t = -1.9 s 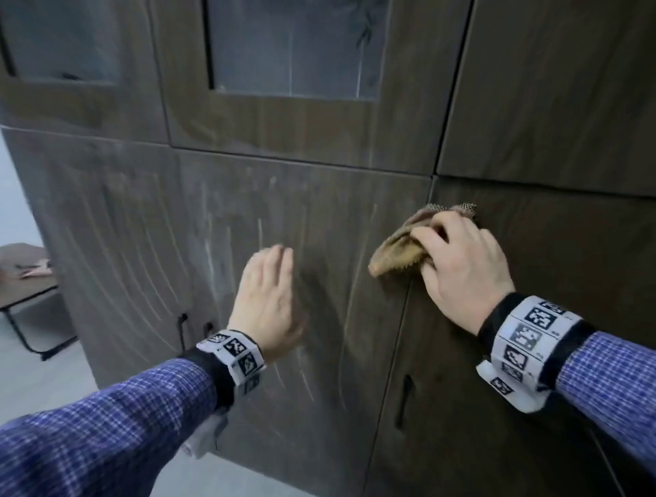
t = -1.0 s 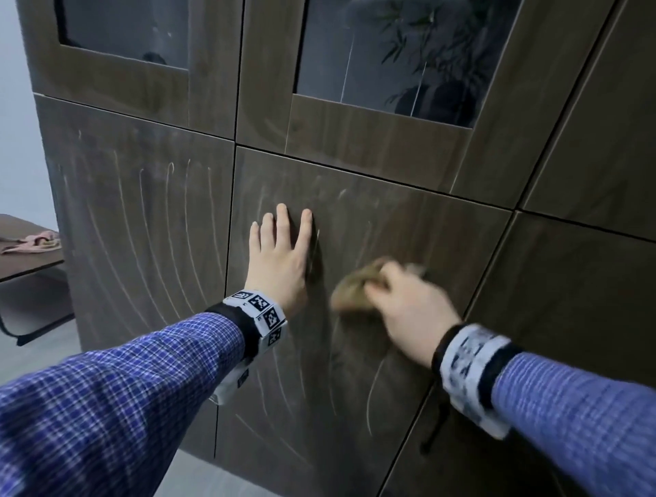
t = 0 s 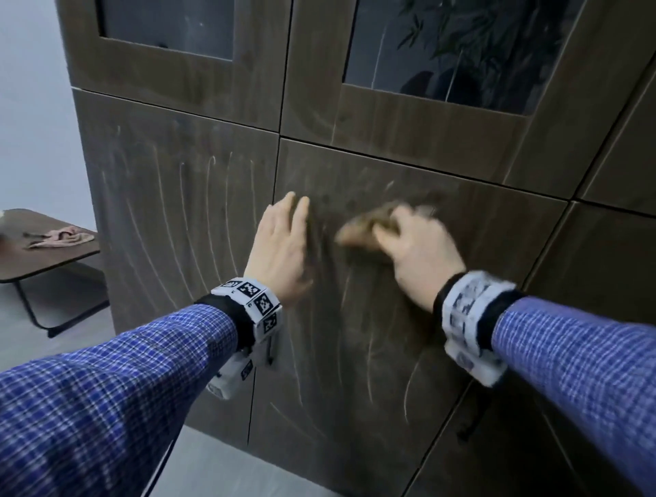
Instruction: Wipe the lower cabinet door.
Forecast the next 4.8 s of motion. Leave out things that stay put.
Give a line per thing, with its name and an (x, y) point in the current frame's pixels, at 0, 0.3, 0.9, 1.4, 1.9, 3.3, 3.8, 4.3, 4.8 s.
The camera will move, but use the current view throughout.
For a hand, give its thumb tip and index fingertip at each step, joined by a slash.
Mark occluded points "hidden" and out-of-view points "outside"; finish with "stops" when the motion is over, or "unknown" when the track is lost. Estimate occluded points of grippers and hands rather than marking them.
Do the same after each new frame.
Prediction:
brown cleaning cloth: (367, 227) (356, 295) (325, 248) (307, 319) (288, 314) (293, 367) (346, 360) (347, 339) (385, 336)
left hand: (301, 265)/(299, 201) (275, 284)/(254, 243) (265, 332)/(266, 332) (266, 328)/(272, 328) (273, 327)/(274, 327) (270, 338)/(272, 335) (269, 336)/(271, 338) (267, 337)/(268, 345) (266, 340)/(267, 345)
right hand: (398, 249)/(384, 236) (382, 293)/(375, 292) (358, 254)/(345, 248) (334, 323)/(334, 320) (307, 327)/(299, 316) (305, 388)/(299, 373) (369, 368)/(364, 359) (376, 350)/(360, 338) (421, 358)/(397, 332)

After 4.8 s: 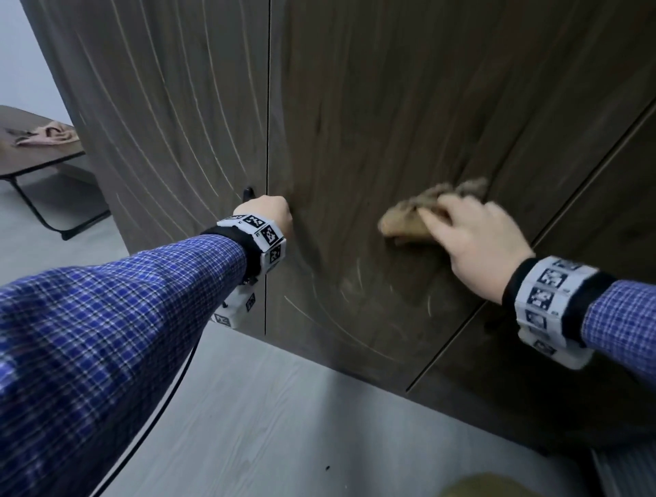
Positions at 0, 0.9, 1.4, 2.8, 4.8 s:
brown cleaning cloth: (414, 216) (407, 345) (394, 359) (306, 313) (359, 377)
left hand: (272, 224)/(274, 229) (271, 223)/(275, 230) (273, 225)/(276, 229) (284, 209)/(276, 213) (282, 247)/(274, 248)
right hand: (458, 240)/(429, 212) (427, 339)/(426, 335) (403, 365)/(391, 351) (319, 320)/(311, 313) (359, 380)/(373, 377)

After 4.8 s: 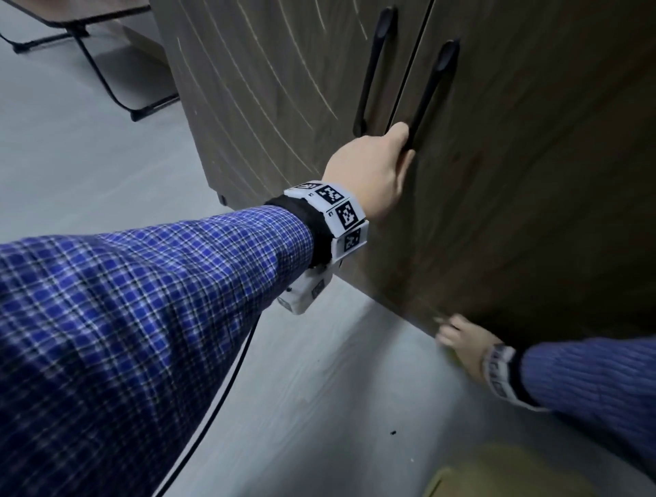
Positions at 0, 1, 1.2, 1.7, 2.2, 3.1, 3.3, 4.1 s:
brown cleaning cloth: (447, 343) outside outside (643, 340) outside outside hidden hidden
left hand: (410, 147)/(393, 148) (468, 35)/(429, 57) (444, 50)/(437, 53) (447, 29)/(438, 51) outside/(483, 27) unknown
right hand: (448, 348)/(465, 348) outside outside outside outside outside unknown

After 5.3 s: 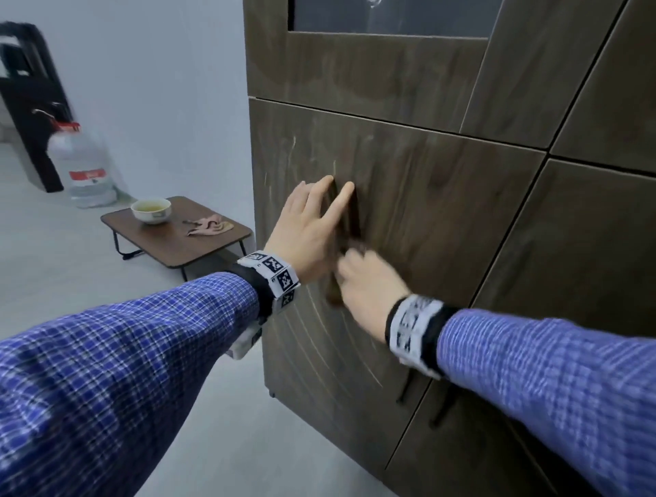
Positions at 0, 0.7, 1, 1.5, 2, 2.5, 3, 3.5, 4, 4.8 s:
brown cleaning cloth: (336, 279) (314, 165) (314, 276) (290, 299) (282, 312) (260, 253) (267, 272) (319, 321) (350, 356) (348, 383)
left hand: (320, 249)/(343, 187) (268, 175)/(241, 176) (268, 174)/(276, 196) (246, 188)/(268, 195) (248, 225)/(270, 233) (248, 255)/(269, 263) (256, 268)/(267, 276) (298, 296)/(256, 274) (307, 291)/(254, 277) (306, 290)/(258, 284)
right hand: (347, 291)/(348, 279) (331, 177)/(332, 157) (335, 281)/(332, 271) (303, 315)/(304, 301) (288, 318)/(285, 300) (264, 270)/(261, 255) (278, 278)/(274, 261) (343, 328)/(336, 313) (370, 363)/(371, 353) (350, 394)/(356, 387)

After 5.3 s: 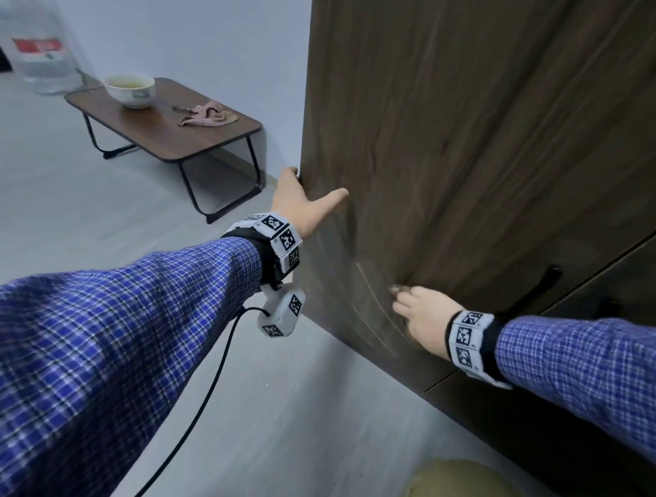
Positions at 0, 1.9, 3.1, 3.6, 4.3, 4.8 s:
brown cleaning cloth: (398, 297) (298, 240) (365, 363) (345, 344) (388, 363) (432, 274)
left hand: (345, 190)/(300, 179) (298, 200)/(310, 226) (296, 224)/(317, 232) (299, 227)/(318, 235) (316, 213)/(305, 221) (320, 165)/(313, 176)
right hand: (413, 325)/(414, 318) (312, 264)/(297, 241) (363, 395)/(352, 368) (346, 355)/(341, 343) (397, 364)/(374, 352) (481, 319)/(445, 268)

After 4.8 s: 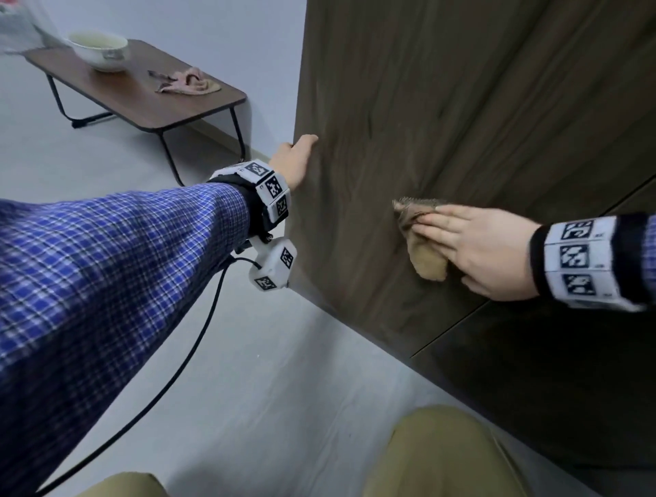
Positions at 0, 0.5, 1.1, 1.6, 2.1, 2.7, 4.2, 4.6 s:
brown cleaning cloth: (422, 242) (389, 340) (296, 287) (339, 297) (357, 89) (455, 147) (222, 24) hidden
left hand: (317, 131)/(306, 146) (299, 203)/(298, 204) (302, 177)/(303, 183) (301, 144)/(310, 152) (330, 21)/(324, 71) (420, 74)/(357, 23) outside unknown
right hand: (467, 282)/(435, 237) (405, 356)/(378, 337) (310, 285)/(293, 271) (346, 307)/(330, 294) (392, 145)/(378, 92) (502, 165)/(486, 161) outside unknown

